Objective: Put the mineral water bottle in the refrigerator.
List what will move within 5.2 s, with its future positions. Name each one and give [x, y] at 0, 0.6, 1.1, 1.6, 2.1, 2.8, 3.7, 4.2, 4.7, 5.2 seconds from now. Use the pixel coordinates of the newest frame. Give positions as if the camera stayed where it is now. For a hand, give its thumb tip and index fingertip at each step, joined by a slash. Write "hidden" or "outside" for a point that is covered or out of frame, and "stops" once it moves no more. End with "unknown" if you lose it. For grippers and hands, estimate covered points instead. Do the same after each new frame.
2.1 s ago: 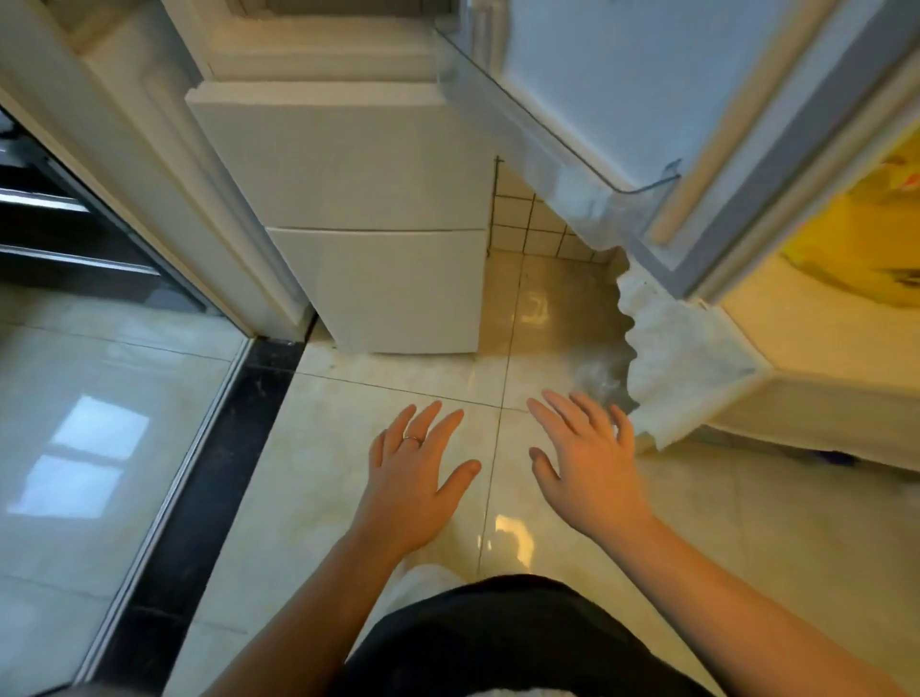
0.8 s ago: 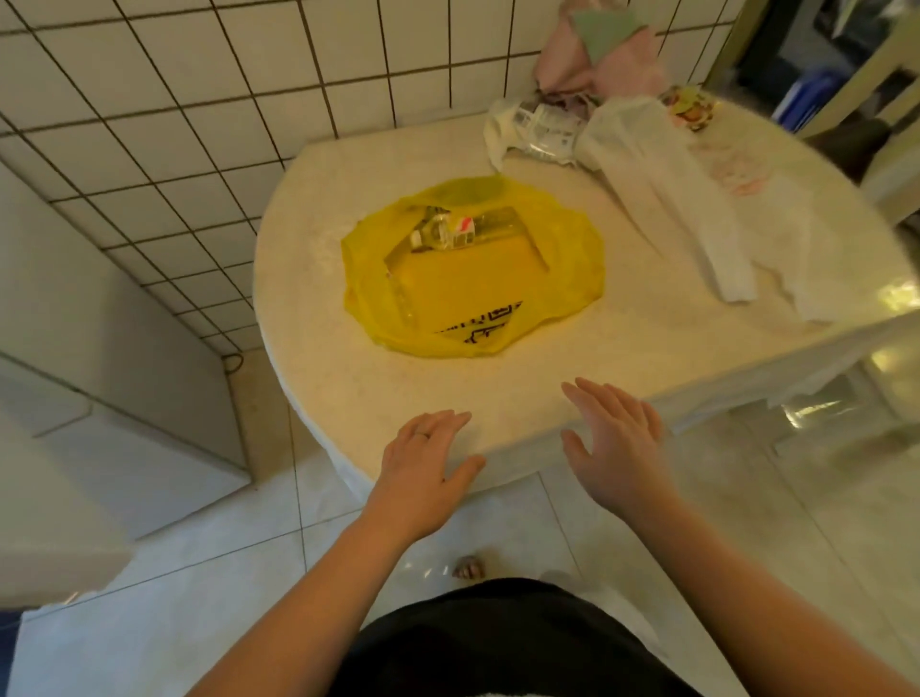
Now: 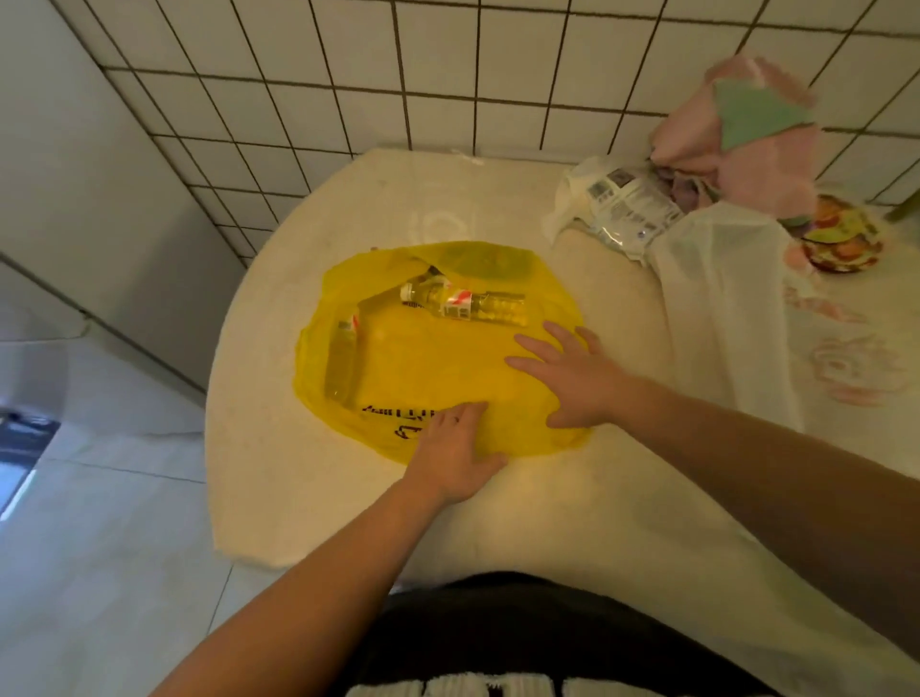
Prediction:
yellow plastic bag: [443, 352] [458, 350] [459, 355] [462, 358] [465, 365] [462, 369] [443, 346] stops
clear water bottle with red and white label: hidden [561, 355] [554, 351] [553, 354] [549, 359] [476, 359] [368, 342] [376, 348] [430, 357] [428, 509]
clear water bottle with red and white label: [342, 359] [342, 359] [342, 359] [342, 359] [342, 359] hidden [351, 363] [348, 346] [342, 403] [259, 556]
left hand: [506, 455]/[481, 401] [569, 443]/[562, 427] [548, 448]/[532, 418] [547, 464]/[536, 427] [527, 484]/[521, 446] [404, 401]/[393, 376] [329, 363]/[317, 341] [343, 359]/[302, 321] [312, 431]/[285, 378] [265, 696]/[286, 597]
right hand: [550, 422]/[508, 355] [617, 413]/[602, 391] [548, 366]/[565, 331] [540, 370]/[578, 331] [529, 373]/[573, 346] [459, 379]/[487, 339] [345, 352]/[379, 329] [356, 359]/[388, 330] [407, 365]/[448, 344] [429, 456]/[408, 484]

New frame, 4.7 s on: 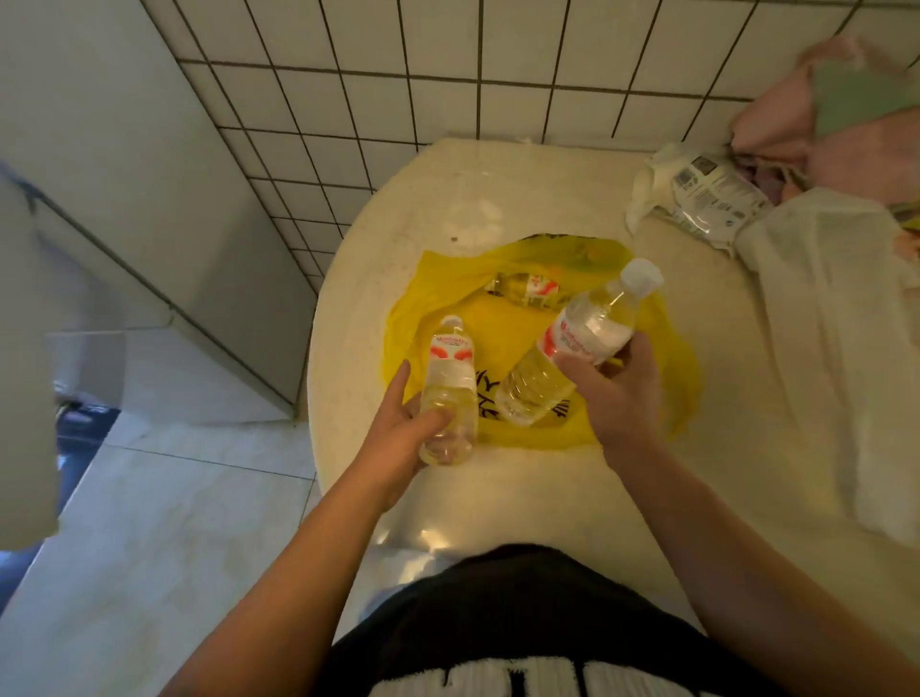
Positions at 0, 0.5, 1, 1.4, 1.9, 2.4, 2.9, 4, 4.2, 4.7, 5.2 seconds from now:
clear water bottle with red and white label: [574, 345] [601, 517] outside outside outside outside outside outside outside outside outside
clear water bottle with red and white label: [448, 391] [442, 624] outside hidden hidden outside outside outside outside outside outside
left hand: [448, 416]/[409, 365] [490, 666]/[460, 576] outside outside outside outside outside outside outside outside outside
right hand: [555, 352]/[592, 331] [588, 441]/[573, 468] outside outside outside outside outside outside outside outside outside

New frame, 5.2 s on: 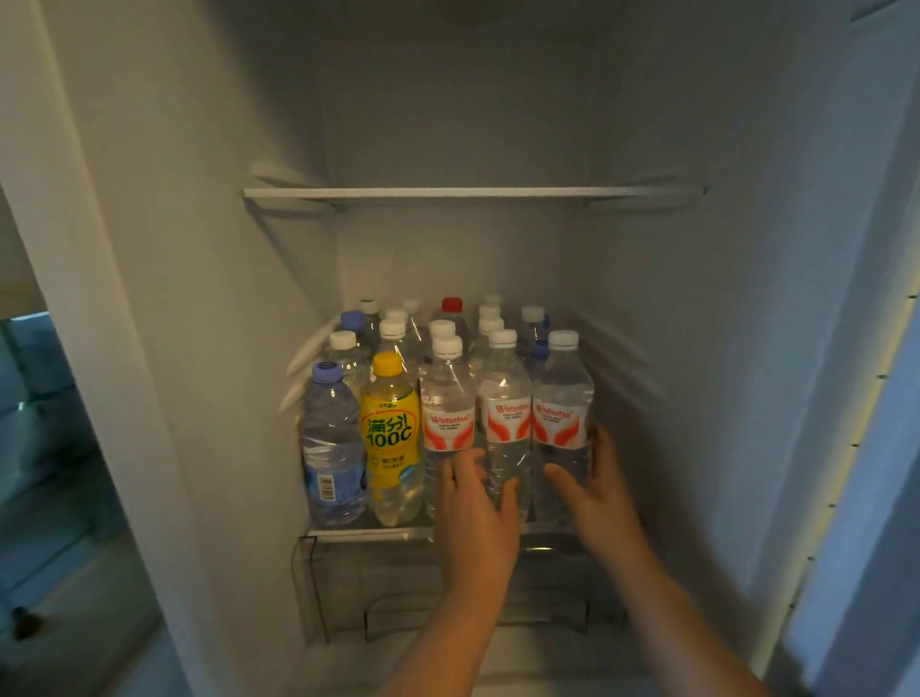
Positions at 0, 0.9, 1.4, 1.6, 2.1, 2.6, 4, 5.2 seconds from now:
left hand: [516, 482]/[487, 452] [491, 506]/[487, 499] [486, 620]/[465, 553] outside/[423, 631] unknown
right hand: [551, 467]/[569, 418] [546, 501]/[549, 485] [533, 615]/[563, 532] outside/[540, 616] outside unknown

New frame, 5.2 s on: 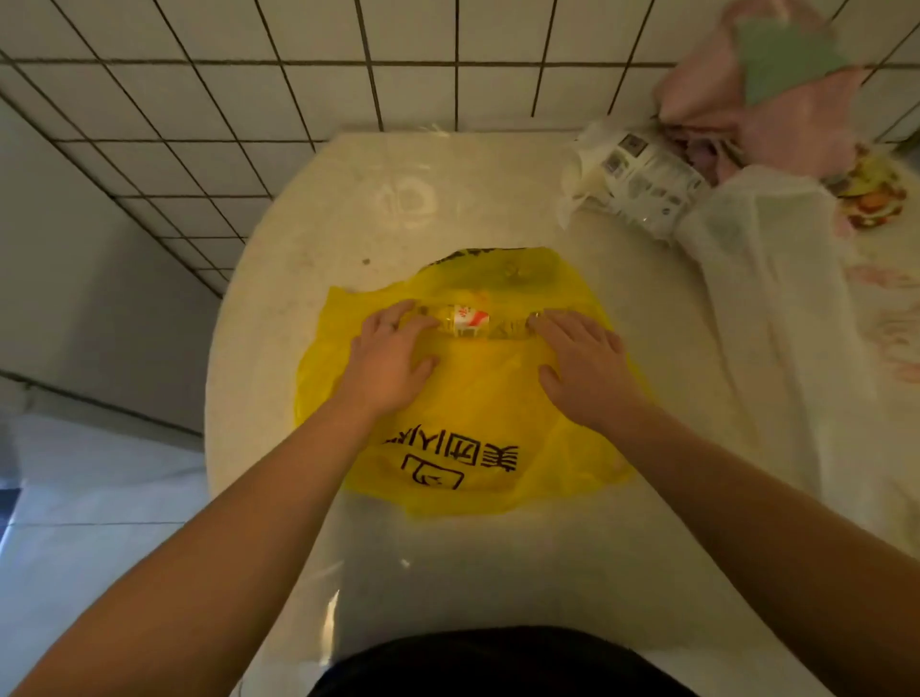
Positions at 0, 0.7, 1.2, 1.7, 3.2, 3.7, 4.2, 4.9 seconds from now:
yellow plastic bag: [471, 388] [475, 361] [471, 332] [458, 331] [458, 331] [458, 331] hidden hidden
clear water bottle with red and white label: [477, 320] [477, 320] [477, 320] [474, 311] [381, 532] outside hidden hidden
blue Ganten water bottle: hidden hidden [478, 243] [471, 256] [528, 408] outside outside outside
left hand: [433, 360]/[434, 321] [411, 277]/[426, 277] [416, 241]/[412, 228] [430, 295]/[427, 282] [298, 447]/[307, 437] outside unknown
right hand: [544, 366]/[534, 316] [537, 289]/[533, 289] [521, 210]/[520, 204] [462, 251]/[474, 231] [520, 359]/[521, 330] outside unknown

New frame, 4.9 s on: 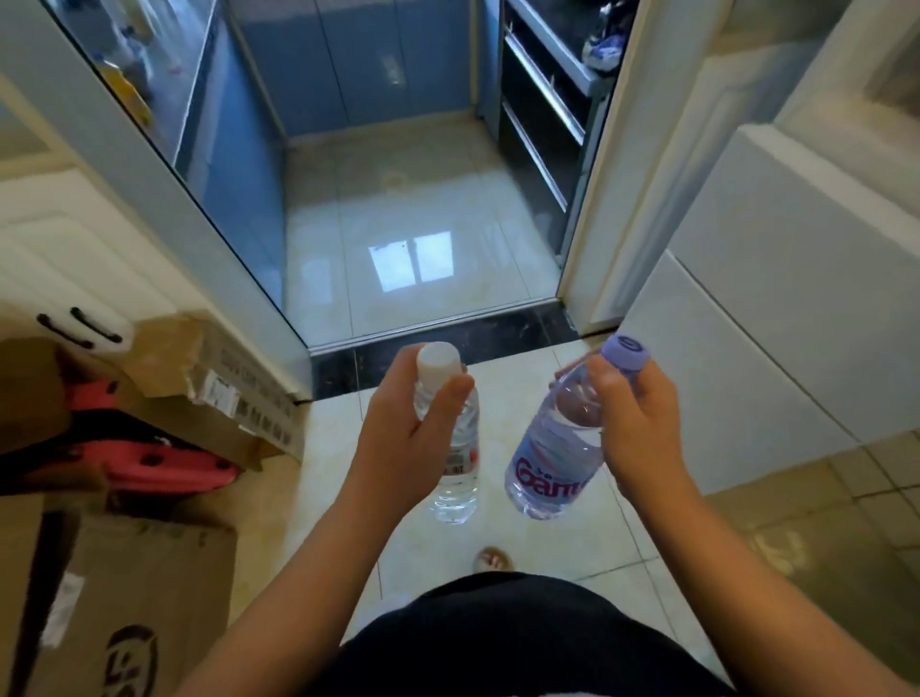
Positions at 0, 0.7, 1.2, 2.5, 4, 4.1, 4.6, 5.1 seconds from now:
clear water bottle with red and white label: [450, 438] [749, 64] outside outside hidden hidden outside outside
blue Ganten water bottle: [568, 434] [833, 84] outside hidden outside outside outside outside
left hand: [463, 372]/[457, 363] outside/[791, 10] outside unknown
right hand: [594, 360]/[574, 365] [878, 16]/[871, 26] outside unknown

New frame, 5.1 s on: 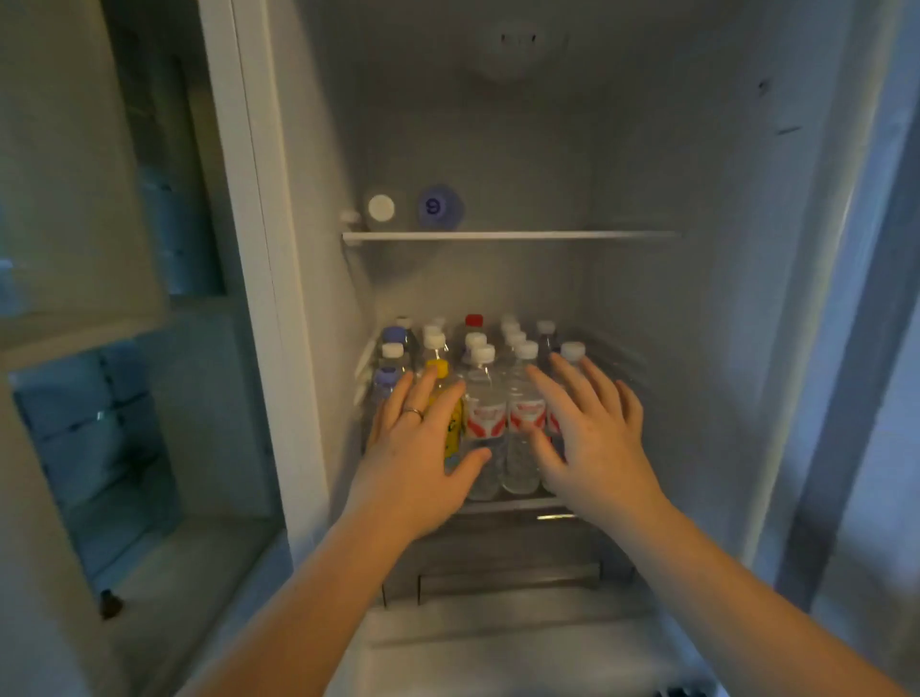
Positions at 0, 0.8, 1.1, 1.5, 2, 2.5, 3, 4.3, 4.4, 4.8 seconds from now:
clear plastic fridge drawer: [506, 558] [506, 558] [506, 558] [507, 555] [526, 601] [537, 656] [542, 646] outside stops
left hand: [488, 440]/[461, 366] [480, 624]/[481, 622] [466, 592]/[469, 612] [454, 564]/[463, 578] [457, 638]/[478, 645] outside outside unknown
right hand: [528, 424]/[528, 369] [569, 602]/[569, 587] [570, 575]/[548, 588] [575, 571]/[568, 576] [608, 627]/[593, 631] outside [636, 683]/[602, 684] unknown

